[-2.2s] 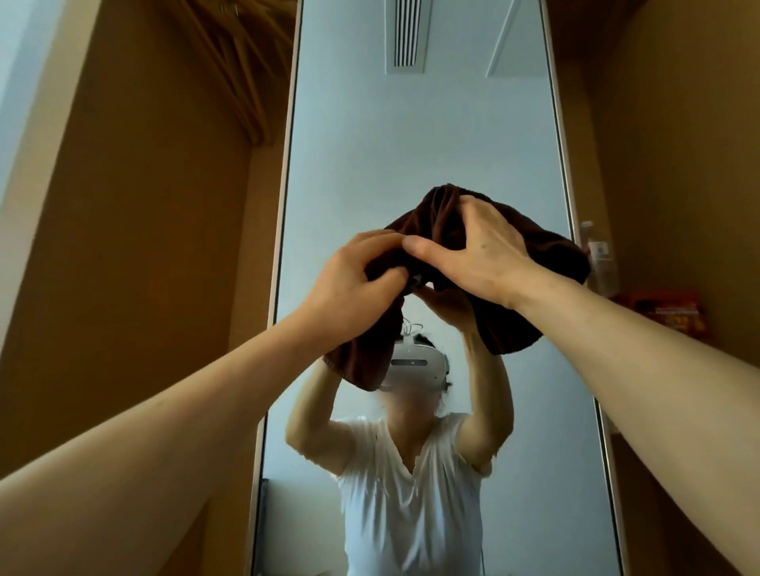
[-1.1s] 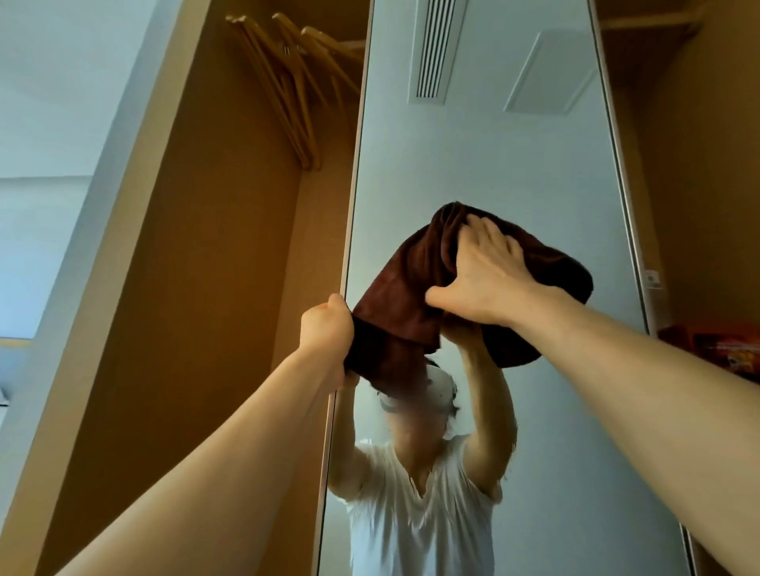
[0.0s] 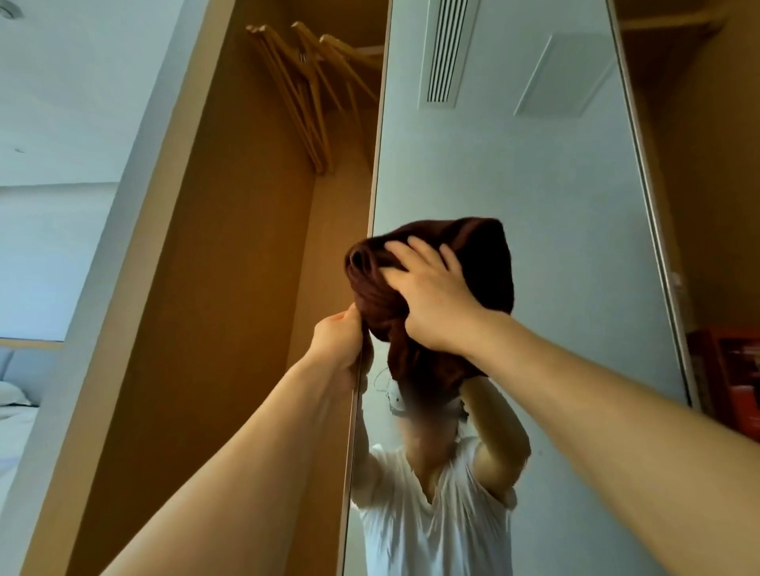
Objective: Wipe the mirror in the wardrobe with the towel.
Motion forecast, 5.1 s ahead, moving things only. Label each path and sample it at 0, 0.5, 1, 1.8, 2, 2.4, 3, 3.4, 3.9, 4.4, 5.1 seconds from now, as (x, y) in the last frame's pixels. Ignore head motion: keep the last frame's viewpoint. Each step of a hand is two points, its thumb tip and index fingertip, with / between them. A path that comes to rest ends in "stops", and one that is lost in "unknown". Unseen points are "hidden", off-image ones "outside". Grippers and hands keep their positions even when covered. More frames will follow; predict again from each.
dark brown towel: (433, 291) (424, 258) (429, 267) (485, 278) (475, 364) (510, 274) (519, 303) (486, 416) (480, 337) (459, 316) (459, 352)
right hand: (404, 305)/(373, 254) (397, 263)/(379, 202) (396, 268)/(388, 207) (453, 284)/(451, 218) (442, 374)/(418, 310) (484, 283)/(483, 213) (495, 311)/(481, 241) (446, 434)/(414, 366) (449, 350)/(432, 279) (434, 335)/(408, 269) (433, 364)/(391, 310)

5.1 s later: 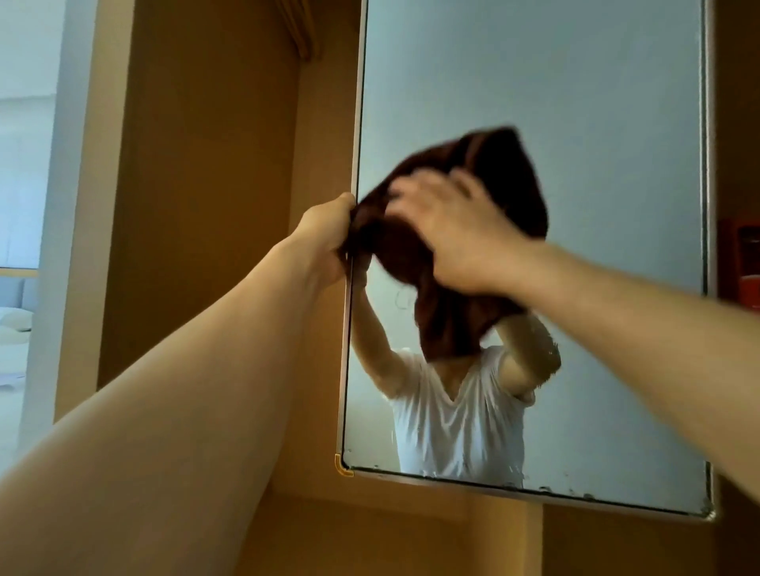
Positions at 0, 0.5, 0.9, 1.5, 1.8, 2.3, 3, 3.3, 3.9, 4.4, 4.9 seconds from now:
dark brown towel: (457, 232) (474, 306) (554, 134) (571, 174) (561, 282) (569, 235) (550, 200) (578, 148) (614, 154) (619, 287) (637, 261)
left hand: (351, 197)/(363, 214) (348, 196)/(360, 212) (350, 192)/(364, 211) (347, 190)/(362, 207) (368, 190)/(356, 176) (559, 313)/(535, 231) (514, 254)/(538, 204) (575, 183)/(584, 127) (592, 183)/(622, 141) (579, 332)/(625, 303) (601, 279)/(634, 258)
right hand: (429, 246)/(383, 187) (451, 333)/(405, 284) (526, 135)/(526, 47) (551, 179)/(535, 103) (527, 284)/(509, 214) (535, 262)/(534, 181) (578, 219)/(566, 156) (603, 148)/(586, 83) (647, 152)/(640, 86) (659, 339)/(661, 280) (688, 244)/(678, 202)

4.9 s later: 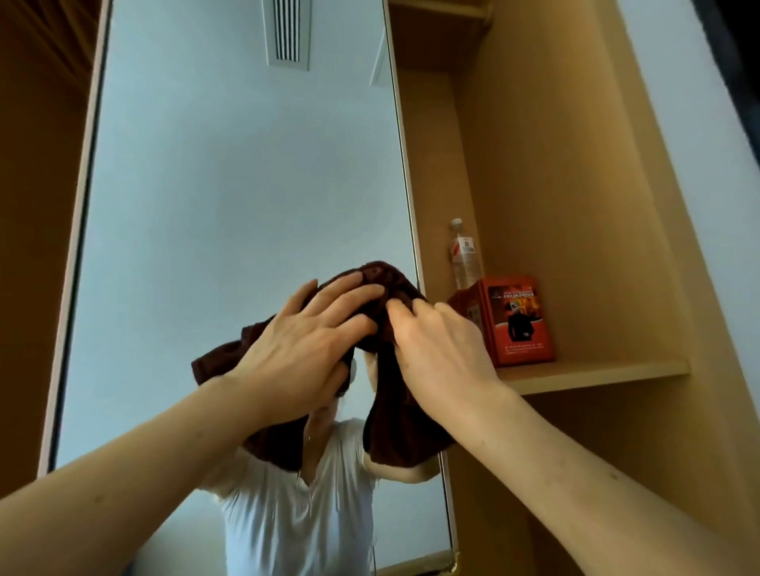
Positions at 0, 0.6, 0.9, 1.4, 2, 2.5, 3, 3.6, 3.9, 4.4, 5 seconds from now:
dark brown towel: (366, 338) (369, 311) (369, 357) (360, 266) (351, 290) (337, 312) (323, 237) (293, 266) (288, 282) (304, 296) (321, 349)
left hand: (336, 359)/(368, 334) (335, 327)/(368, 301) (338, 383)/(369, 357) (333, 275)/(370, 250) (311, 313)/(351, 279) (301, 340)/(346, 307) (299, 259)/(336, 213) (252, 290)/(298, 248) (251, 309)/(299, 267) (247, 329)/(304, 291) (260, 388)/(316, 350)
right hand: (397, 322)/(389, 286) (397, 282)/(389, 274) (395, 351)/(395, 333) (396, 245)/(381, 229) (381, 289)/(373, 240) (356, 305)/(362, 259) (350, 259)/(332, 187) (333, 266)/(302, 213) (333, 295)/(296, 229) (351, 312)/(317, 254) (371, 374)/(346, 319)

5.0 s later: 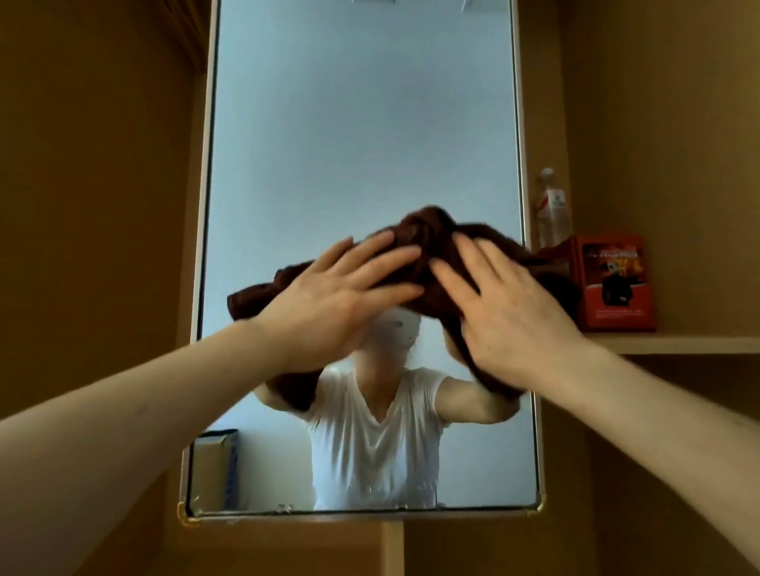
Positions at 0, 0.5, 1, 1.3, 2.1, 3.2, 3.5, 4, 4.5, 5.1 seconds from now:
dark brown towel: (418, 285) (454, 253) (462, 355) (461, 376) (460, 334) (465, 368) (451, 488) (408, 276) (389, 505) (400, 423)
left hand: (360, 316)/(413, 285) (414, 285)/(459, 252) (405, 379)/(457, 356) (408, 409)/(460, 385) (413, 364)/(458, 337) (419, 387)/(466, 367) (409, 520)/(463, 512) (346, 308)/(407, 272) (323, 553)/(385, 541) (338, 458)/(395, 435)
right hand: (468, 313)/(443, 258) (485, 282)/(472, 211) (504, 386)/(495, 331) (486, 426)/(490, 360) (499, 368)/(491, 307) (515, 399)/(506, 346) outside/(493, 501) (455, 276)/(427, 232) (440, 545)/(407, 512) (451, 431)/(425, 412)

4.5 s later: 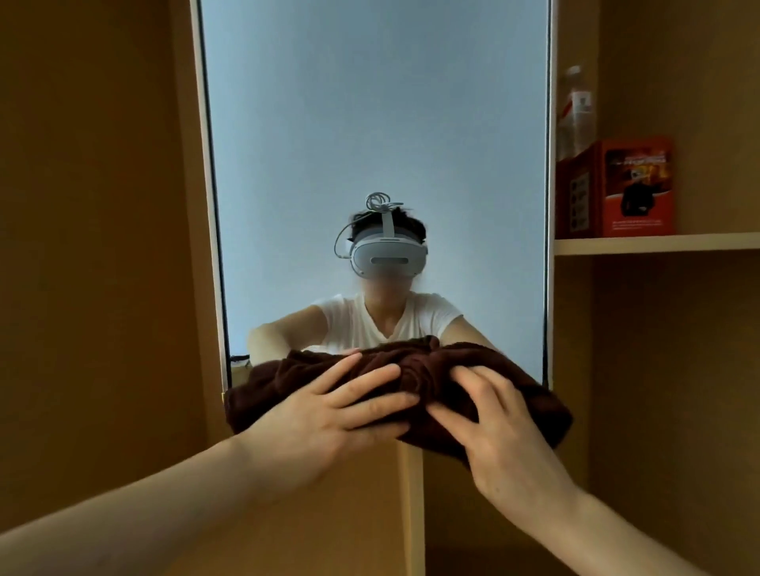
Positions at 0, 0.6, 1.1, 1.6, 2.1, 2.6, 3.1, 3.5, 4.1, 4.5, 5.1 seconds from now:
dark brown towel: (410, 392) (419, 322) (427, 256) (418, 403) (404, 382) (413, 199) (417, 394) (426, 276) (414, 337) (381, 308) (369, 286)
left hand: (354, 429)/(407, 420) (362, 354)/(414, 333) (364, 287)/(411, 268) (356, 432)/(413, 431) (341, 421)/(392, 407) (341, 227)/(390, 201) (362, 430)/(408, 426) (372, 303)/(414, 289) (334, 355)/(397, 350) (298, 355)/(354, 327) (278, 320)/(340, 302)
right hand: (456, 421)/(425, 398) (468, 326)/(442, 312) (478, 256)/(445, 244) (470, 428)/(436, 410) (446, 401)/(426, 385) (453, 187)/(428, 165) (458, 421)/(436, 395) (468, 273)/(448, 255) (462, 339)/(438, 322) (403, 296)/(385, 289) (395, 285)/(378, 269)

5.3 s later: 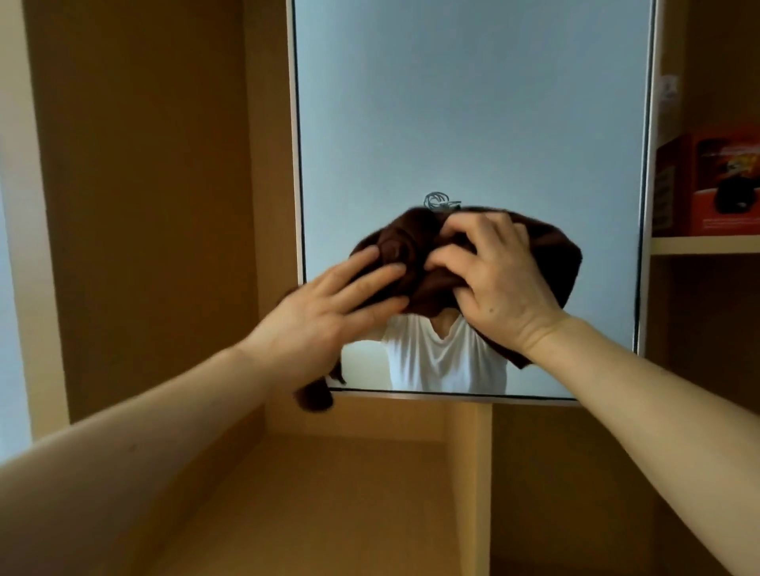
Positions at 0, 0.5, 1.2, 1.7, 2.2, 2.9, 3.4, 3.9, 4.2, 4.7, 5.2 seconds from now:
dark brown towel: (427, 279) (421, 378) (395, 331) (340, 284) (353, 390) (391, 434) (362, 425) (376, 319) (347, 295) (377, 373) (375, 407)
left hand: (337, 321)/(397, 294) (359, 436)/(390, 402) (305, 298)/(335, 324) unknown
right hand: (454, 272)/(434, 261) (445, 405)/(425, 379) (422, 286)/(396, 271) (259, 278)/(328, 235) (294, 440)/(305, 383) (359, 501)/(339, 441) (328, 486)/(315, 427) (353, 342)/(347, 299) (308, 323)/(326, 272) (350, 416)/(334, 376) (332, 448)/(319, 399)

